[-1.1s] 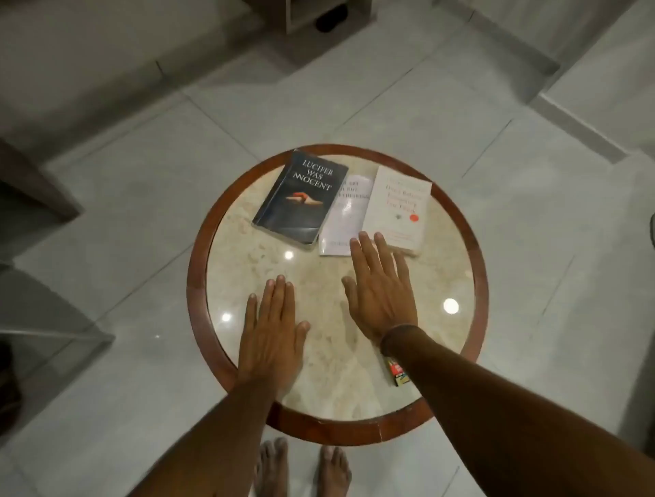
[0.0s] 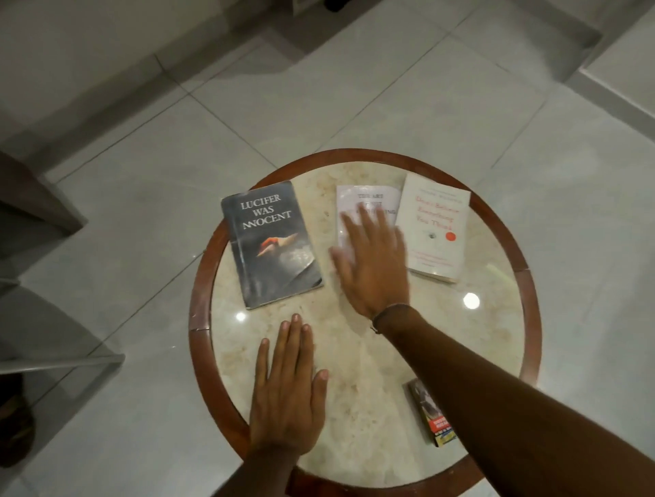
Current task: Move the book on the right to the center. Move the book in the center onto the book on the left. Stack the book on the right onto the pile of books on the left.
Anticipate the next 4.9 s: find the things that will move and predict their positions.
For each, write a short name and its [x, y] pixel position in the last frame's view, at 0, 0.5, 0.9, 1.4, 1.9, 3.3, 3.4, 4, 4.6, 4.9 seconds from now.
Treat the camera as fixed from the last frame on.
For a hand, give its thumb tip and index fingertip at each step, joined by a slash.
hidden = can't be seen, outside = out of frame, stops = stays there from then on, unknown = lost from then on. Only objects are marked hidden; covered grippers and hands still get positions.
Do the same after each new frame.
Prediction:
lavender book 'The Art of Not Overthinking': [365, 220] [372, 236] [370, 234] [367, 216] [270, 241] [269, 242] [269, 242] hidden hidden hidden
cream book 'Don't Believe Everything You Think': [433, 226] [487, 254] [485, 258] [485, 258] [485, 258] [453, 249] [447, 243] [266, 239] [272, 240] [277, 244]
left hand: [321, 368]/[304, 330] [323, 368]/[304, 328] [324, 367]/[306, 329] [323, 368]/[306, 326] [326, 365]/[310, 326] [319, 372]/[303, 328] [319, 372]/[302, 327] [325, 367]/[309, 330] [257, 246]/[238, 248] [251, 257]/[240, 250]
right hand: [350, 247]/[362, 216] [473, 297]/[481, 273] [359, 256]/[404, 254] [380, 227]/[385, 219] [287, 249]/[301, 241] [473, 280]/[479, 263] [461, 266]/[467, 244] [294, 248]/[293, 237] [280, 236]/[302, 223] [291, 242]/[307, 221]

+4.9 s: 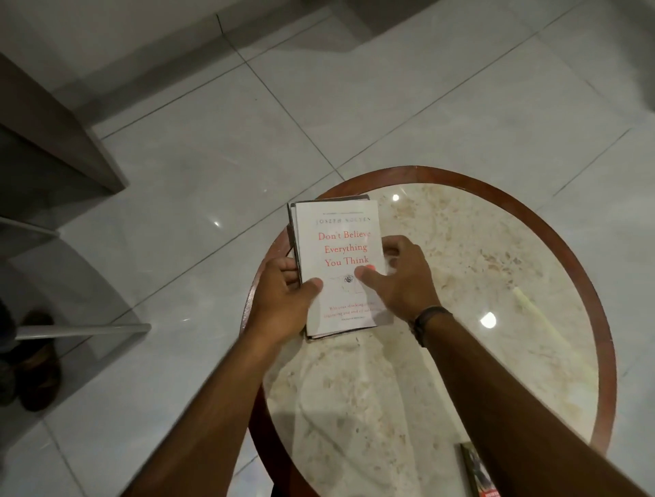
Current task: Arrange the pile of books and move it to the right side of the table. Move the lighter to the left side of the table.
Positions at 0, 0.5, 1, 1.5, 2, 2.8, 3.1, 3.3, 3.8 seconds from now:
dark book 'Lucifer Was Innocent': hidden [350, 233] [401, 205] hidden hidden hidden hidden hidden hidden
lavender book 'The Art of Not Overthinking': hidden [348, 250] [394, 219] hidden hidden hidden hidden hidden hidden
cream book 'Don't Believe Everything You Think': [342, 266] [349, 274] [384, 269] [546, 335] [548, 341] stops
small box-shaped lighter with red label: [479, 473] [479, 473] [479, 473] [479, 473] [479, 473] [464, 436] [392, 299] [363, 247] [351, 241]
left hand: [315, 280]/[303, 268] [317, 277]/[298, 232] [345, 289]/[339, 242] [521, 346]/[502, 312] [528, 355]/[504, 308] [366, 414]/[360, 363] [368, 409]/[358, 361] stops
right hand: [359, 268]/[378, 246] [369, 279]/[379, 246] [400, 288]/[416, 258] [565, 361]/[574, 345] [580, 364]/[616, 372] [449, 465]/[471, 433] [380, 314]/[399, 286] [350, 262]/[373, 236] [339, 250]/[363, 226]

